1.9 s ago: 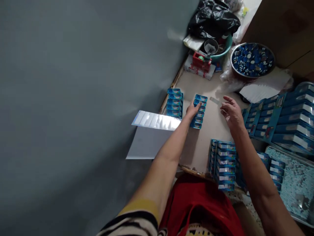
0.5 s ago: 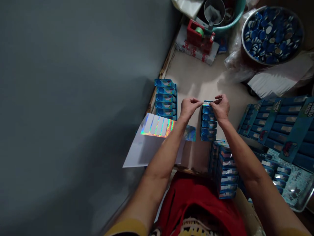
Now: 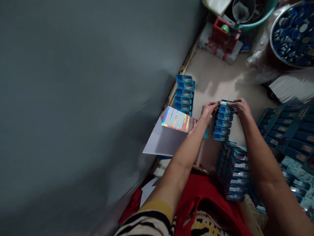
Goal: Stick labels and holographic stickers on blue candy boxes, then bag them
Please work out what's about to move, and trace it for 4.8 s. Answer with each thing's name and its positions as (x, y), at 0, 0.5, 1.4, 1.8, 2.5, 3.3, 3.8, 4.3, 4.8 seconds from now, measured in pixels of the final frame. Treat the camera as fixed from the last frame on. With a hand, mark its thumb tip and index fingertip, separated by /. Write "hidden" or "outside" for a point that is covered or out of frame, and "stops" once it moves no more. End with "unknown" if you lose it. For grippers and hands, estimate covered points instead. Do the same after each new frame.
holographic sticker sheet: (170, 131) (175, 141) (177, 153) (195, 161) (198, 158) stops
holographic sticker strip: hidden hidden hidden hidden (219, 115) (221, 109) stops
holographic sticker strip: hidden hidden hidden hidden (226, 129) (227, 126) (227, 123) (222, 120) (220, 115)
left hand: (222, 101)/(217, 103) (180, 122)/(177, 119) (174, 134)/(173, 134) (185, 143)/(185, 142) (216, 115)/(212, 114) (221, 108)/(216, 108) (223, 120)/(220, 119) (220, 116)/(216, 117) (218, 113)/(214, 113)
right hand: (225, 102)/(234, 101) (199, 114)/(198, 110) (180, 139)/(177, 135) (211, 159)/(212, 159) (221, 115)/(225, 118) (224, 108)/(230, 110) (228, 108)/(236, 112) (225, 116)/(233, 117) (225, 113)/(232, 114)

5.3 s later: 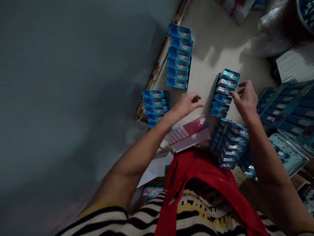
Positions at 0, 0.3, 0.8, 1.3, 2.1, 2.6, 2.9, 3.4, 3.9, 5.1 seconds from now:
holographic sticker sheet: (189, 134) (187, 138) (185, 140) (186, 134) (193, 131) (193, 131) (193, 131) (193, 131) (193, 131) (185, 134)
holographic sticker strip: hidden hidden hidden (199, 130) (206, 112) (219, 97) stops
left hand: (202, 106)/(200, 100) (183, 130)/(185, 130) (181, 128)/(185, 126) (186, 118)/(191, 115) (201, 105)/(200, 107) unknown
right hand: (226, 91)/(233, 90) (196, 121)/(194, 120) (188, 129)/(181, 123) (202, 131)/(204, 132) (212, 111)/(214, 114) (223, 96)/(226, 100) (223, 97)/(226, 102) (224, 98)/(226, 101) (223, 97)/(231, 98) (181, 123)/(182, 115)

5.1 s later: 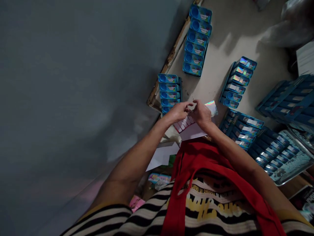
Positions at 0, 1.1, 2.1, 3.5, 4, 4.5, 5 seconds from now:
holographic sticker sheet: (194, 122) (196, 122) (194, 122) (192, 124) (195, 121) (194, 113) (194, 113)
left hand: (185, 115)/(193, 106) (193, 112)/(196, 109) (197, 106)/(196, 110) (198, 110)/(200, 111) (198, 106)/(200, 107) (224, 92)/(223, 97) (226, 92)/(225, 94)
right hand: (191, 111)/(192, 103) (197, 107)/(190, 100) (202, 101)/(200, 99) (202, 115)/(197, 107) (206, 120)/(206, 123) (228, 97)/(232, 102) (235, 97)/(234, 98)

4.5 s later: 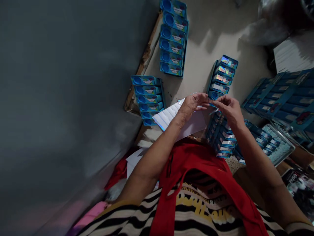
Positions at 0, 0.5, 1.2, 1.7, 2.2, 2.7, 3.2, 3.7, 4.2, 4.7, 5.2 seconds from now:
stack of blue candy boxes: (222, 81) (222, 81) (222, 81) (222, 81) (222, 81) (222, 81) (222, 81) (222, 81) (244, 80) (246, 82) (246, 82)
holographic sticker strip: (210, 101) (214, 96) (215, 95) (214, 94) (214, 94) (214, 94) (214, 94) (214, 94) hidden hidden hidden
holographic sticker strip: hidden hidden hidden hidden (222, 105) (215, 102) (213, 101) (212, 103) hidden hidden hidden
left hand: (208, 92)/(208, 98) (211, 92)/(211, 94) (212, 92)/(212, 94) (212, 91)/(208, 93) (219, 99)/(216, 100) (211, 101)/(210, 102) (210, 100)/(208, 100) (208, 96)/(205, 95) (242, 79)/(236, 69) (186, 98)/(182, 95) (191, 96)/(193, 96)
right hand: (211, 98)/(217, 103) (220, 97)/(220, 98) (219, 95)/(220, 96) (220, 95)/(229, 98) unknown

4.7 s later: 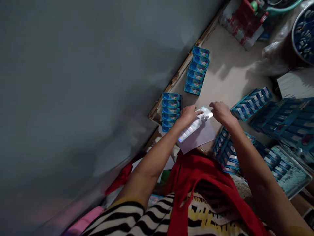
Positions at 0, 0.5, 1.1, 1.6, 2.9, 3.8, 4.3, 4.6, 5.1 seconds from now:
stack of blue candy boxes: (197, 71) (197, 71) (197, 71) (197, 71) hidden (214, 95) stops
holographic sticker sheet: (196, 129) (195, 128) (194, 128) (188, 127) (196, 134) stops
holographic sticker strip: hidden hidden hidden hidden (230, 81) (218, 85) (210, 77) stops
left hand: (199, 112)/(196, 110) (204, 111)/(205, 111) (202, 111)/(204, 110) (198, 113)/(200, 113) unknown
right hand: (214, 109)/(210, 107) (207, 111)/(204, 108) (208, 114)/(204, 108) (210, 122)/(208, 123) (234, 83)/(235, 88) (220, 84)/(224, 89) (216, 76)/(216, 80) stops

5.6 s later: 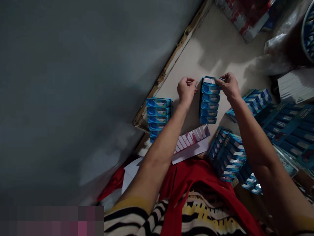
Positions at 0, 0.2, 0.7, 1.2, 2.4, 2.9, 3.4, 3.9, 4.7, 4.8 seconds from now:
holographic sticker sheet: (191, 144) (191, 144) (187, 145) (184, 143) (185, 138) (185, 138) (185, 138) (185, 138) (200, 152) (196, 159)
holographic sticker strip: hidden hidden hidden hidden (204, 96) (203, 88) (206, 88) (208, 88) (221, 115) (221, 115)
left hand: (196, 83)/(195, 84) (195, 119)/(195, 117) (199, 130)/(202, 130) (193, 126)/(196, 126) (197, 95)/(196, 98) (196, 87)/(195, 90) (200, 87)/(199, 90) (201, 90)/(200, 86) (182, 149)/(185, 153) (174, 170)/(178, 175)
right hand: (217, 79)/(219, 78) (218, 104)/(219, 105) (205, 130)/(202, 128) (208, 136)/(208, 137) (210, 94)/(213, 99) (212, 87)/(212, 89) (212, 87)/(217, 88) (211, 84)/(221, 84) (213, 161)/(211, 140) (222, 177)/(223, 147)

